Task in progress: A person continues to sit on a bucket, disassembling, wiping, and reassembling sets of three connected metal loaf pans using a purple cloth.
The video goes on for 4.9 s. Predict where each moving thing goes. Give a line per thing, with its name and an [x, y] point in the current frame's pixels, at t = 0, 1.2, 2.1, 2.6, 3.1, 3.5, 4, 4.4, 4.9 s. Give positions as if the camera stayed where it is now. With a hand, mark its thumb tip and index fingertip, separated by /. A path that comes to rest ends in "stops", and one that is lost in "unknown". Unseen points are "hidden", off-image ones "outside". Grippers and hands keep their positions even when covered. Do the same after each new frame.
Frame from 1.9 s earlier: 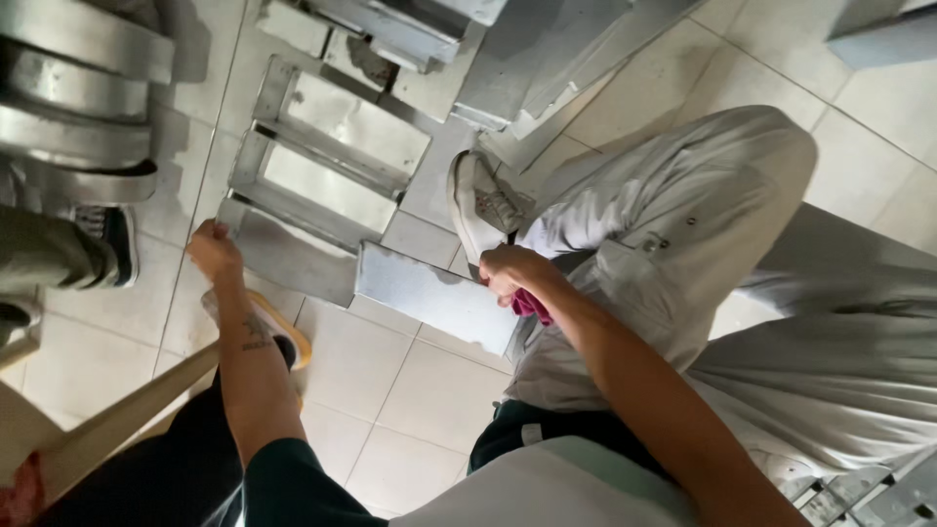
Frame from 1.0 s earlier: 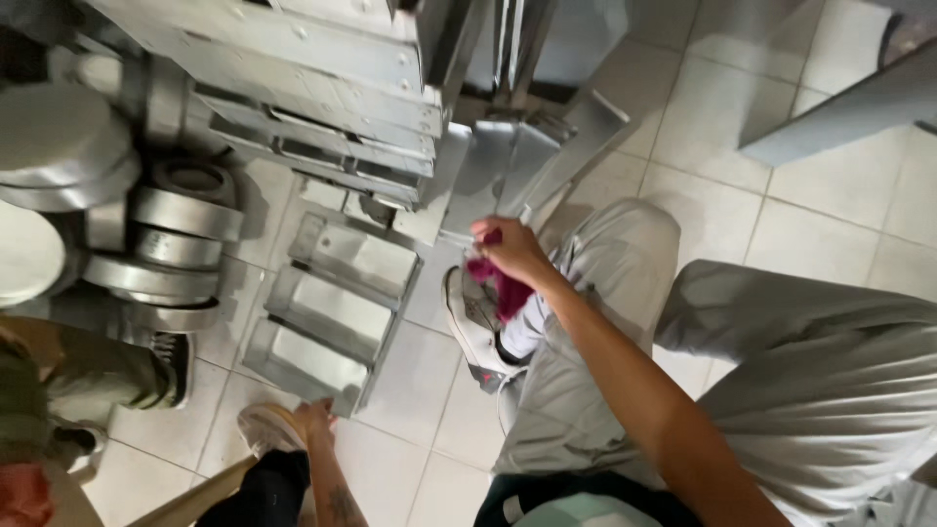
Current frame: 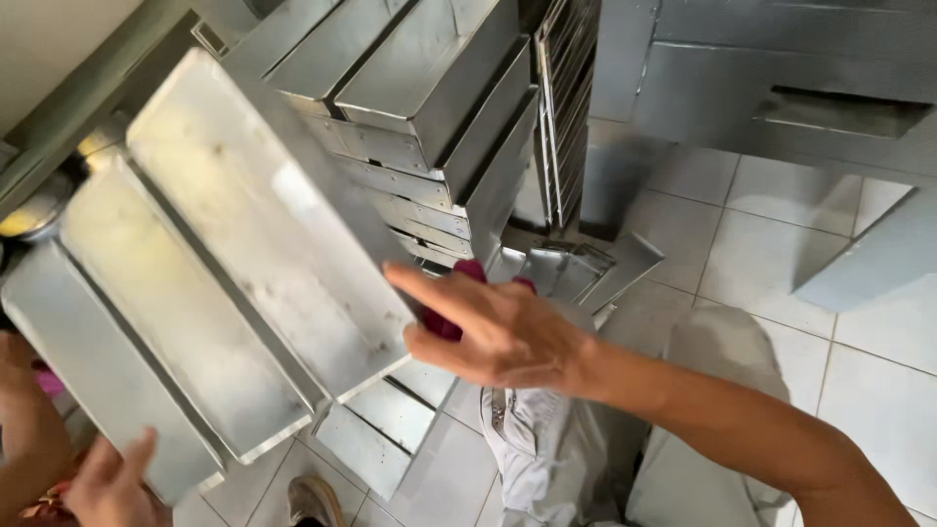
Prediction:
purple cloth: [457, 300] [445, 182] [486, 377] [492, 372] [487, 367] [525, 341] [598, 470] [655, 496] [810, 448]
set of three metal loaf pans: [212, 278] [329, 153] hidden hidden hidden hidden hidden hidden hidden
set of three metal loaf pans: [384, 425] [384, 425] [383, 388] [408, 405] [389, 393] [357, 395] [354, 374] [534, 426] [794, 307]
right hand: [418, 322]/[424, 329] [404, 160]/[415, 155] [455, 366]/[457, 361] [466, 359]/[467, 351] [460, 348]/[456, 333] [493, 306]/[492, 290] [557, 400]/[559, 342] [660, 412]/[649, 360] [889, 388]/[879, 379]

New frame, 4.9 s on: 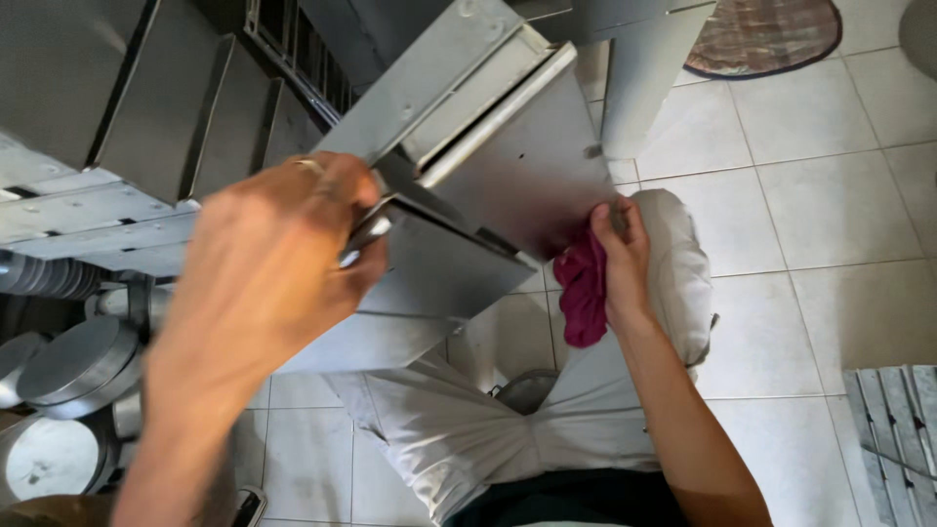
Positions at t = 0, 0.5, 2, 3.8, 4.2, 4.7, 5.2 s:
purple cloth: [583, 285] [634, 224] [602, 236] hidden [500, 211] [542, 186] [578, 321]
set of three metal loaf pans: [447, 198] [539, 194] [520, 225] [537, 243] [526, 253] [507, 245] [512, 230]
flat metal pan lid: hidden hidden hidden hidden [461, 188] [385, 246] [385, 246]
left hand: [373, 242]/[366, 210] [449, 239]/[437, 226] [489, 294]/[463, 243] [492, 304]/[501, 278] [490, 310]/[496, 279] [469, 293]/[473, 261] [472, 285]/[470, 251]
right hand: [602, 215]/[603, 211] [621, 166]/[647, 169] [578, 209]/[580, 191] unknown

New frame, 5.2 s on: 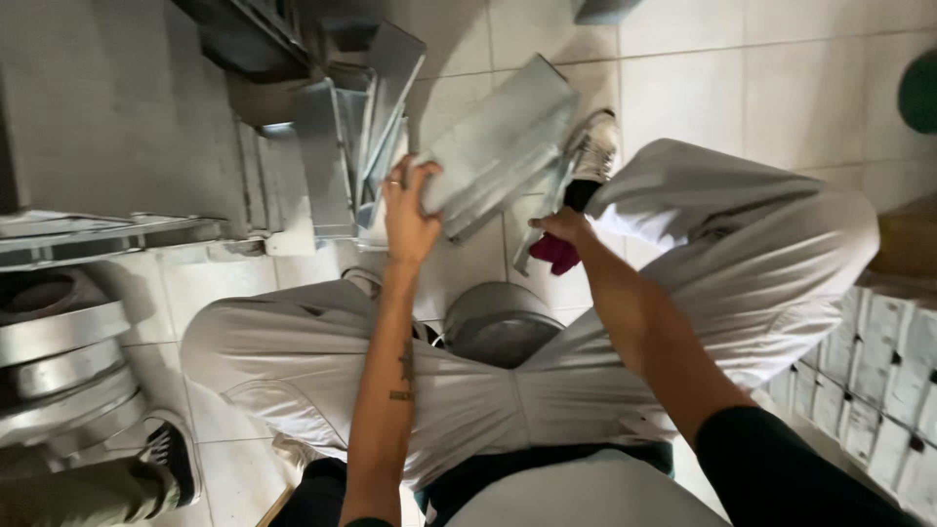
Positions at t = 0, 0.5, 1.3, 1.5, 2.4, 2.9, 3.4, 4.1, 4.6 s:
purple cloth: [556, 250] [612, 194] [350, 134] [293, 221] [587, 205] [621, 174] [677, 170] [750, 128] [769, 117]
set of three metal loaf pans: [495, 146] [472, 145] [509, 155] [506, 160] [466, 168] [453, 167] [461, 144] [414, 176] [370, 175]
flat metal pan lid: [545, 212] [596, 162] [292, 86] [292, 125] hidden hidden hidden hidden hidden
flat metal pan lid: hidden hidden hidden hidden [529, 226] [531, 214] [553, 215] [615, 156] [679, 53]
left hand: [439, 223]/[439, 179] [430, 223]/[424, 181] [468, 247]/[450, 208] [459, 243]/[462, 212] [368, 212]/[351, 178] [338, 224]/[318, 189] [384, 229]/[338, 189] [358, 255]/[304, 228] [324, 279]/[215, 223]
right hand: [522, 233]/[553, 225] [607, 165]/[608, 182] [293, 146]/[293, 144] [222, 206]/[262, 185] [560, 189]/[577, 163] [579, 177]/[600, 168] [624, 158]/[651, 159] [703, 108]/[710, 113] [743, 75]/[745, 88]

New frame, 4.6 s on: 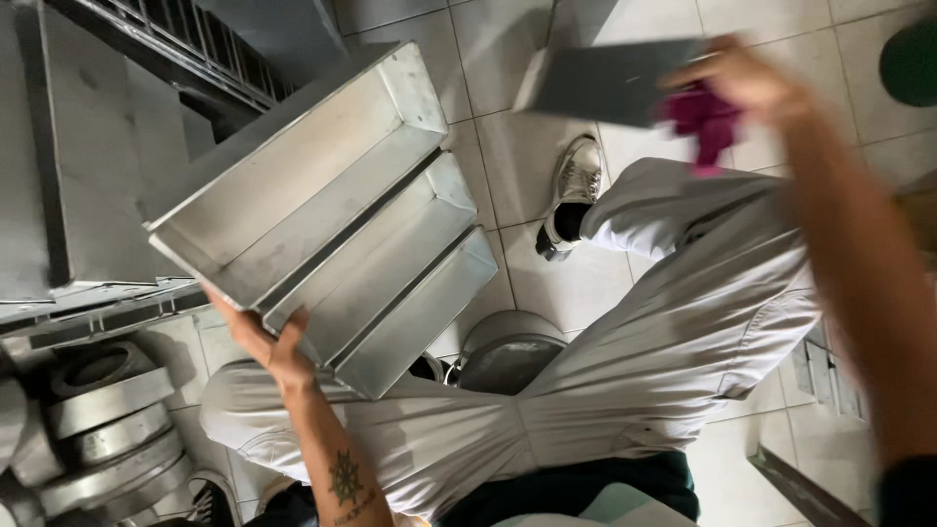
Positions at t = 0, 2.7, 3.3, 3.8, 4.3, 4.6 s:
purple cloth: [703, 122] [393, 165] [411, 228] [427, 164] [562, 106] [598, 136]
set of three metal loaf pans: [337, 227] hidden hidden [267, 241] [371, 199] [442, 178]
flat metal pan lid: [608, 81] [357, 82] hidden hidden hidden hidden
right hand: [669, 89]/[675, 100] [380, 129]/[370, 107] [400, 200]/[396, 193] [410, 124]/[406, 131] [504, 31]/[474, 14] [540, 41]/[580, 76]

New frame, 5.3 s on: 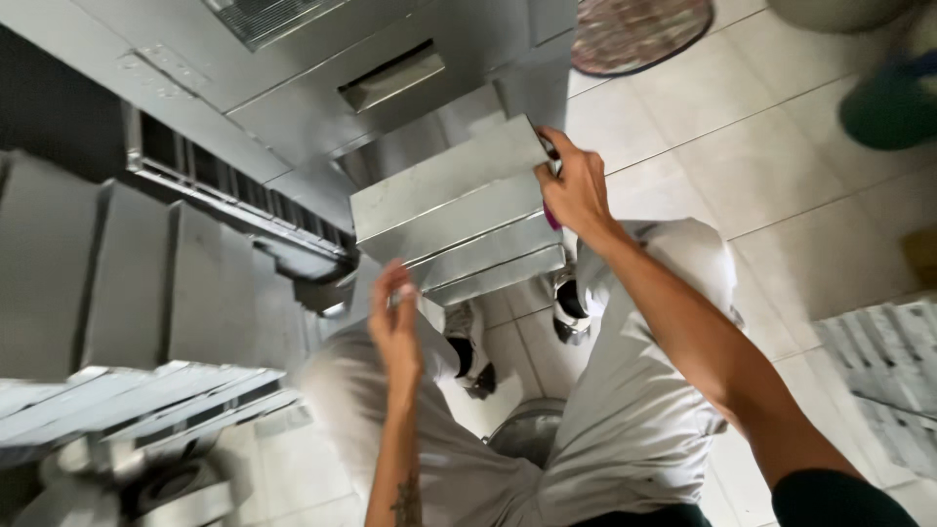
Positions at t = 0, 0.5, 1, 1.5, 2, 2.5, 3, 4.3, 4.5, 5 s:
purple cloth: [552, 217] [593, 332] [498, 286] [511, 285] [502, 316] [487, 289] [483, 266] [490, 272] [509, 332] [510, 341]
set of three metal loaf pans: [457, 212] [490, 266] [499, 286] [523, 298] [507, 285] [507, 303] [501, 307] [499, 301] stops
left hand: [407, 290]/[398, 269] [472, 263]/[478, 264] [487, 282]/[494, 285] [507, 298]/[521, 289] [489, 300]/[494, 292] [485, 296]/[499, 295] [477, 280]/[496, 287] [484, 288]/[500, 289] [488, 298]/[496, 302] [486, 298]/[499, 304]
right hand: [543, 176]/[536, 140] [568, 313]/[576, 279] [517, 299]/[510, 267] [532, 305]/[512, 286] [511, 347]/[499, 318] [495, 312]/[485, 289] [497, 304]/[478, 268] [484, 287]/[480, 269] [506, 333]/[513, 297] [506, 321]/[522, 290]

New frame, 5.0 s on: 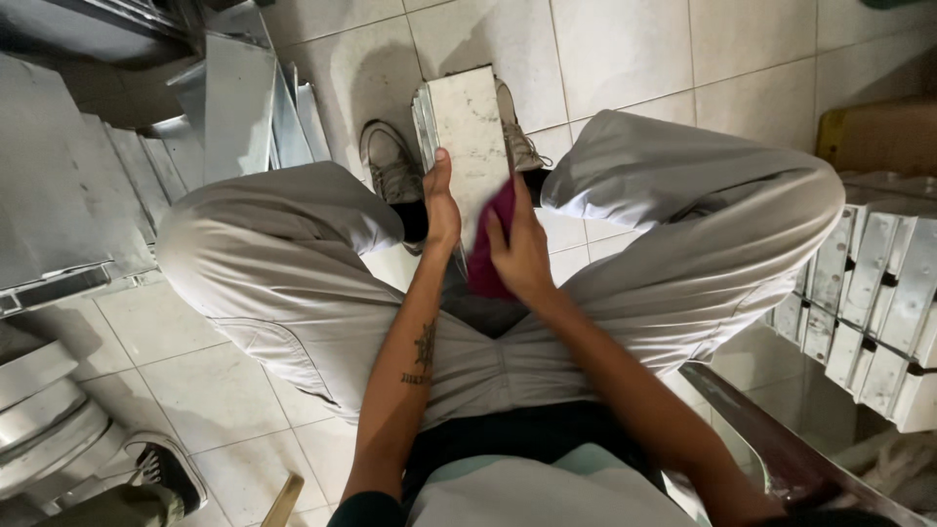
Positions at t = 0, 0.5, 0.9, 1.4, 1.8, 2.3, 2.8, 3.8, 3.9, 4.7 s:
purple cloth: [492, 242] [490, 187] [509, 167] [544, 200] [509, 183] [476, 223] [481, 207] [504, 196] [500, 197] [454, 169]
set of three metal loaf pans: [468, 161] [471, 164] [480, 173] [502, 96] [466, 112] [459, 129] [450, 125] [465, 131] [461, 132] [448, 136]
left hand: [447, 159]/[456, 162] [450, 160]/[455, 153] [491, 166]/[482, 145] [504, 213]/[482, 177] [451, 177]/[462, 186] [459, 183]/[466, 189] [457, 184]/[475, 189] [489, 223]/[474, 201] [483, 222]/[466, 206] [438, 191]/[445, 196]
right hand: [489, 214]/[516, 168] [489, 155]/[508, 119] [522, 122]/[529, 112] [570, 167]/[555, 159] [517, 220]/[505, 218] [479, 256]/[460, 227] [487, 221]/[469, 203] [503, 204]/[502, 193] [499, 207]/[496, 197] [478, 181]/[452, 165]

